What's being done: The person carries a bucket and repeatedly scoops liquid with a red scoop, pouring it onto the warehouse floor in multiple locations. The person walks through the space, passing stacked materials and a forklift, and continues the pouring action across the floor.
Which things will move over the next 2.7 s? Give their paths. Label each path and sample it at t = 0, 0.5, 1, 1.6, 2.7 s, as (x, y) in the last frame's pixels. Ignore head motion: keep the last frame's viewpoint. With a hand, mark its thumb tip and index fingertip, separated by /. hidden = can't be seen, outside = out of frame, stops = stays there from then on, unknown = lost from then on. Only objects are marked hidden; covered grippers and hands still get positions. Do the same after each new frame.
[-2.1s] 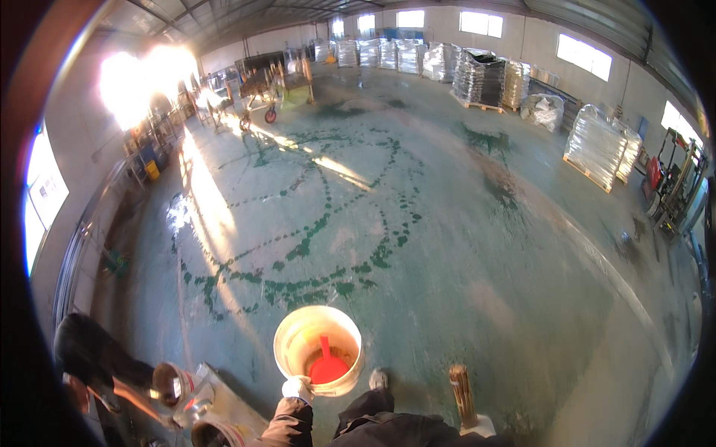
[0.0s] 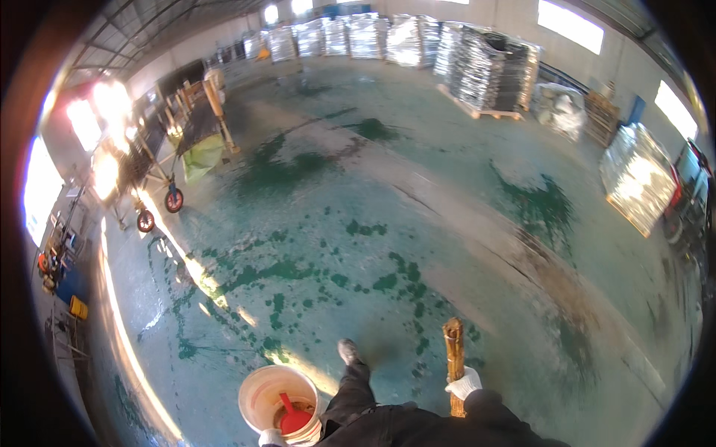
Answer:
white plastic bucket: (280, 405) (264, 280) (267, 193) (273, 136) (258, 100)
red plastic scoop: (293, 418) (272, 288) (272, 199) (277, 139) (262, 101)
wooden-handled broom: (454, 360) (407, 255) (370, 142) (344, 105) (304, 77)
left hand: (287, 438)/(278, 434) (256, 303)/(255, 303) (263, 207)/(260, 207) (271, 140)/(273, 142) (257, 100)/(257, 102)
right hand: (445, 388)/(451, 379) (402, 269)/(402, 268) (362, 152)/(367, 150) (341, 107)/(343, 110) (303, 78)/(303, 78)

